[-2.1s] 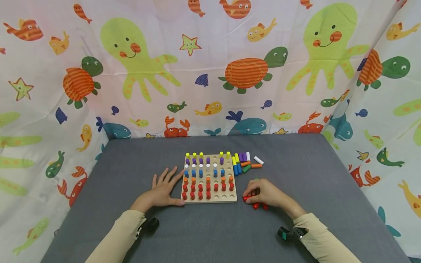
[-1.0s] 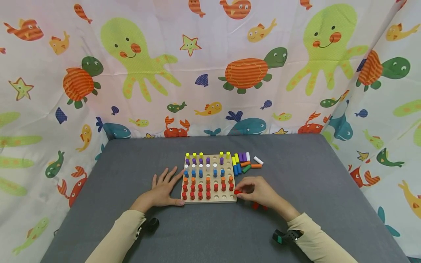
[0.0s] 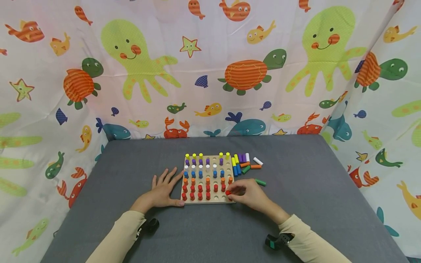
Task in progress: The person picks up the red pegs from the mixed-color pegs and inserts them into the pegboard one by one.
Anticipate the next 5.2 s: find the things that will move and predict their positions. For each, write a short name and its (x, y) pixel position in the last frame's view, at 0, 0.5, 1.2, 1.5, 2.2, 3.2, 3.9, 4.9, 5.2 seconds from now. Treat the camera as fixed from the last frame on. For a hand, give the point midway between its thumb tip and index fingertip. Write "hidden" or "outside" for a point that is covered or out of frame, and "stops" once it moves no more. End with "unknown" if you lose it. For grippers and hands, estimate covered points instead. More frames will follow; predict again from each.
red peg: (228, 193) (224, 193) (219, 193) (217, 194) stops
right hand: (228, 193) (224, 193) (219, 194) (218, 194) (217, 195) (226, 190) (248, 195) (251, 201) (249, 199)

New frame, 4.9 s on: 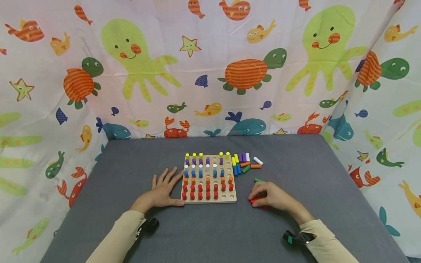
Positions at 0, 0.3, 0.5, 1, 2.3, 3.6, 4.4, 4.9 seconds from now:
red peg: (254, 201) (252, 199) (251, 198) (249, 196) (233, 189) (224, 194) stops
right hand: (251, 201) (249, 199) (248, 198) (246, 197) (232, 188) (225, 192) stops

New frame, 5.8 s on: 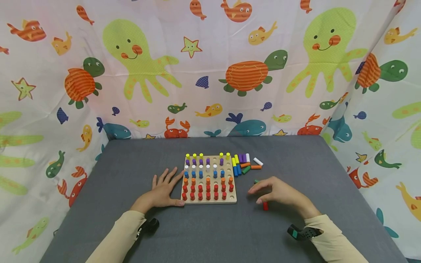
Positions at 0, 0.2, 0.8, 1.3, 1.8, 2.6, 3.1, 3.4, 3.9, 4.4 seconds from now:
red peg: (265, 206) (265, 206) (264, 204) (260, 203) (257, 201) (249, 195) (238, 193) (233, 193) stops
right hand: (254, 196) (259, 200) (262, 202) (258, 202) (255, 201) (247, 194) (237, 194) (234, 193) stops

